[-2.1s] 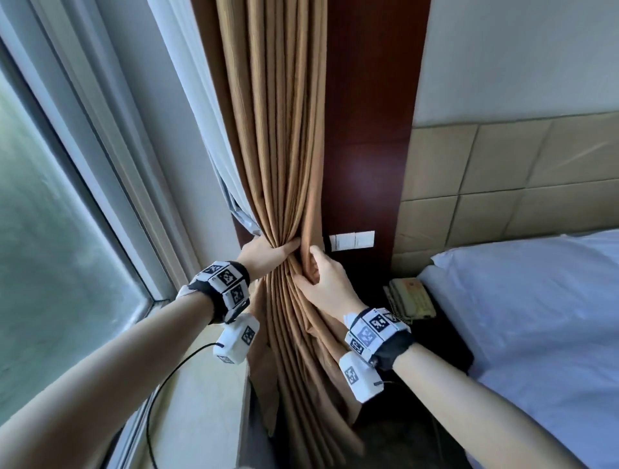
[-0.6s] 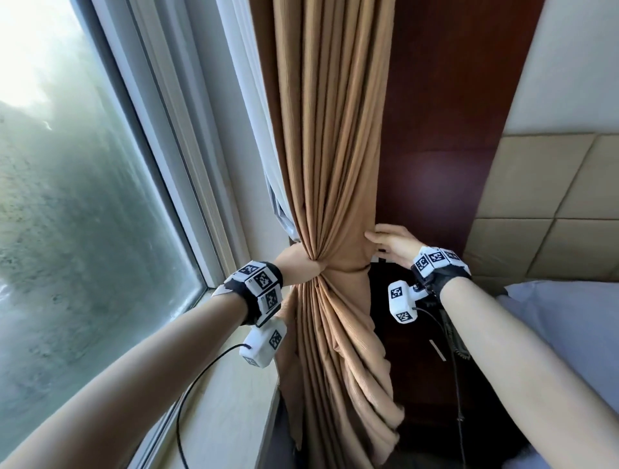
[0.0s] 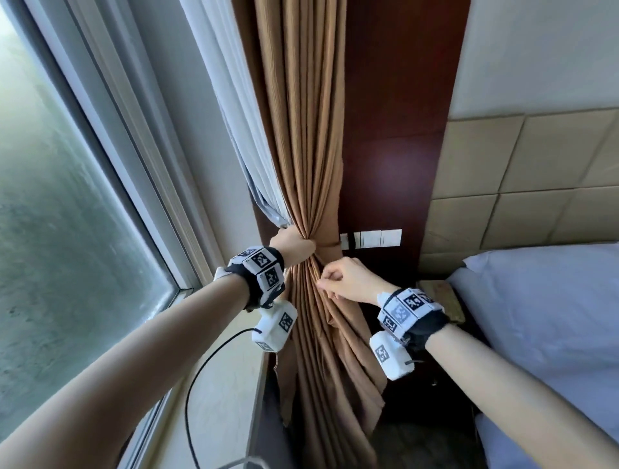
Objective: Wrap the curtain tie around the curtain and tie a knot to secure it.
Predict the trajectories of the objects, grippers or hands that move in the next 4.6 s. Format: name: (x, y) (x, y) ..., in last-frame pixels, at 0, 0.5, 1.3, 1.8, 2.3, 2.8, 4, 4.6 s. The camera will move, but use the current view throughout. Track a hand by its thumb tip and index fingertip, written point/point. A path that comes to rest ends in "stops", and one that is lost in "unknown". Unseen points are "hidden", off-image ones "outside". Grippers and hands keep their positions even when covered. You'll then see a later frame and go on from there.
brown curtain bunched with white sheer: (308, 208) (312, 201) (308, 200) (325, 198) (310, 196) (311, 195) (304, 197) (306, 201)
brown fabric curtain tie: (285, 379) (295, 367) (310, 346) (362, 301) (341, 306) (348, 325) (332, 247) (332, 260)
left hand: (312, 245)/(306, 234) (320, 243)/(303, 233) (314, 243)/(305, 242) (334, 246)/(329, 249) (328, 248)/(305, 239) (319, 247)/(304, 242) (310, 245)/(302, 237) (325, 241)/(319, 236)
right hand: (319, 283)/(327, 290) (299, 344)/(309, 328) (306, 296)/(308, 306) (343, 283)/(352, 295) (322, 282)/(324, 292) (332, 266)/(338, 280) (334, 213)/(334, 212) (321, 237)/(299, 226)

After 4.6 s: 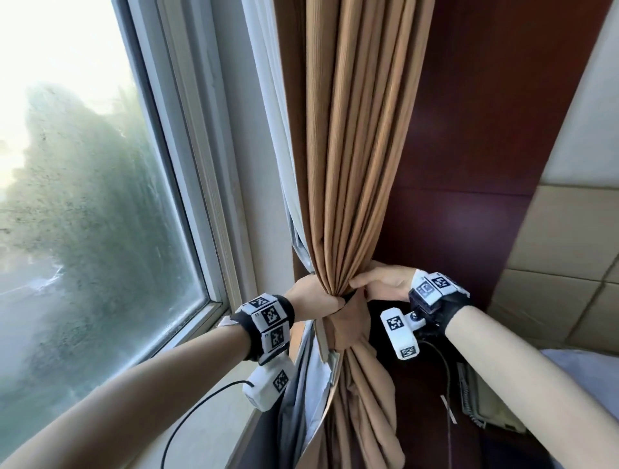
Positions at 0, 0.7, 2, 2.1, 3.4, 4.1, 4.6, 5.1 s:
brown curtain bunched with white sheer: (340, 250) (346, 251) (361, 249) (355, 245) (339, 255) (337, 261) (338, 265) (330, 265)
brown fabric curtain tie: (350, 321) (357, 320) (368, 322) (363, 322) (352, 332) (351, 341) (357, 342) (343, 341)
left hand: (348, 298)/(346, 289) (348, 297)/(351, 284) (314, 281)/(306, 282) (303, 279)/(305, 280) (304, 295)/(292, 271) (306, 345)/(289, 327) (318, 305)/(301, 313) (318, 304)/(310, 309)
right hand: (346, 292)/(328, 273) (345, 291)/(338, 273) (363, 288)/(358, 270) (360, 288)/(355, 271) (345, 290)/(341, 277) (347, 288)/(344, 276) (355, 299)/(362, 269) (351, 341)/(347, 308)

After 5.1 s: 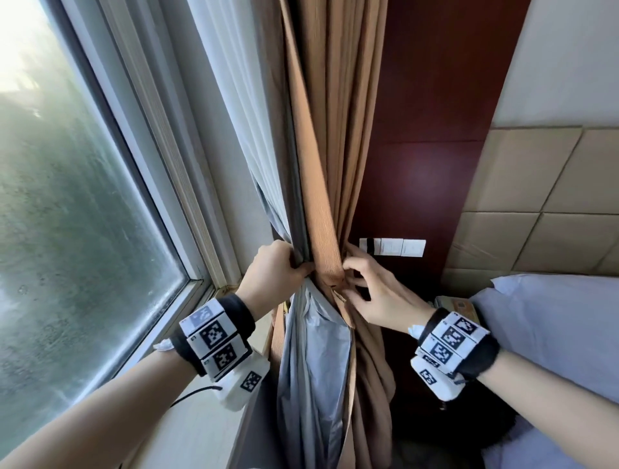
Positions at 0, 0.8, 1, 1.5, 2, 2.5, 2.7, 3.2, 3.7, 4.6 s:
brown curtain bunched with white sheer: (316, 222) (309, 222) (308, 222) (312, 212) (307, 213) (306, 212) (305, 212) (307, 210) (307, 209) (302, 208)
brown fabric curtain tie: (339, 292) (307, 301) (288, 264) (318, 283) (308, 293) (312, 282) (310, 282) (310, 277) (313, 277) (311, 271)
left hand: (309, 262)/(302, 268) (300, 295)/(296, 291) (292, 293)/(289, 300) (322, 289)/(318, 292) (303, 300)/(312, 292) (309, 284)/(310, 279) (316, 291)/(307, 278) (303, 274)/(295, 266) (311, 278)/(310, 265) (277, 273)/(276, 275)
right hand: (345, 291)/(339, 260) (309, 289)/(309, 289) (311, 287)/(310, 282) (315, 270)/(317, 256) (311, 269)/(311, 268) (312, 266)/(317, 274) (312, 265)/(316, 272) (315, 268)/(321, 271) (321, 262)/(322, 267) (308, 260)/(326, 263)

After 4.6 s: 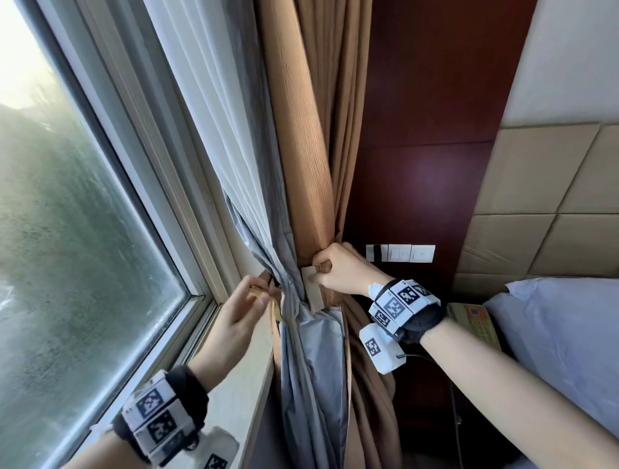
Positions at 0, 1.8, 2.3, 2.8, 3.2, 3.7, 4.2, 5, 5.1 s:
brown curtain bunched with white sheer: (302, 222) (311, 206) (309, 211) (299, 217) (312, 215) (311, 213) (313, 214) (315, 216) (310, 216)
brown fabric curtain tie: (312, 290) (325, 284) (324, 285) (314, 284) (295, 274) (332, 272) (320, 293) (329, 307) (325, 303)
right hand: (309, 277)/(329, 279) (324, 276)/(342, 277) (326, 274)/(333, 282) (320, 272)/(323, 271) (298, 266)/(310, 261) (314, 276)/(332, 271) (322, 278)/(324, 286) (317, 277)/(320, 286) (316, 279)/(315, 282)

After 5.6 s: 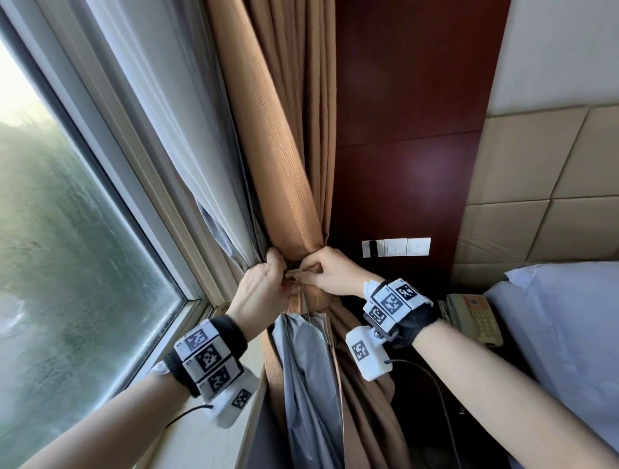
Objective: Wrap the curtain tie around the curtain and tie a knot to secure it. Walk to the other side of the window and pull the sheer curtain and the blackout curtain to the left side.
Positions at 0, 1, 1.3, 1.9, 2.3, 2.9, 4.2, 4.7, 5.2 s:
brown curtain bunched with white sheer: (280, 220) (286, 221) (283, 219) (288, 226) (289, 223) (297, 217) hidden hidden hidden
brown fabric curtain tie: (307, 297) (298, 291) (299, 281) (278, 286) (284, 284) (264, 285) hidden hidden hidden
left hand: (296, 282)/(278, 263) (311, 279)/(296, 277) (304, 279)/(299, 272) (266, 272)/(270, 282) (271, 295)/(274, 290) (339, 268)/(336, 278) unknown
right hand: (292, 276)/(295, 281) (295, 306)/(296, 272) (296, 300)/(295, 273) (284, 274)/(291, 278) (292, 269)/(295, 277) (380, 303)/(370, 294) unknown

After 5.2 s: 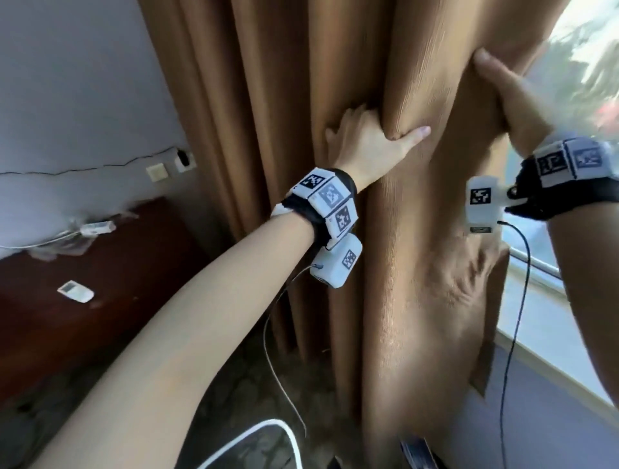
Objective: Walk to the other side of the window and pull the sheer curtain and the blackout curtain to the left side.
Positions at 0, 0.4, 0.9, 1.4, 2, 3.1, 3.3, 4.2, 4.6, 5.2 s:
brown blackout curtain: (392, 193) (323, 172) (257, 131) (202, 118) (187, 99) (199, 83) (197, 79) (211, 73) (204, 71) (211, 80)
white sheer curtain: hidden hidden hidden (273, 34) (273, 34) (273, 34) (302, 33) (276, 75) (275, 73) (263, 86)
left hand: (423, 119)/(386, 121) (296, 90)/(279, 103) (220, 65)/(215, 84) (171, 63)/(166, 77) (160, 51)/(160, 62) (186, 65)/(187, 78) (191, 68)/(188, 80) (248, 66)/(231, 31) (237, 70)/(246, 55) (239, 72)/(240, 77)
right hand: (478, 65)/(483, 71) (350, 62)/(382, 52) (260, 43)/(275, 44) (206, 50)/(219, 45) (195, 40)/(209, 40) (213, 68)/(228, 60) (231, 63)/(238, 53) (272, 76)/(276, 70) (282, 69)/(279, 64) (260, 92)/(252, 87)

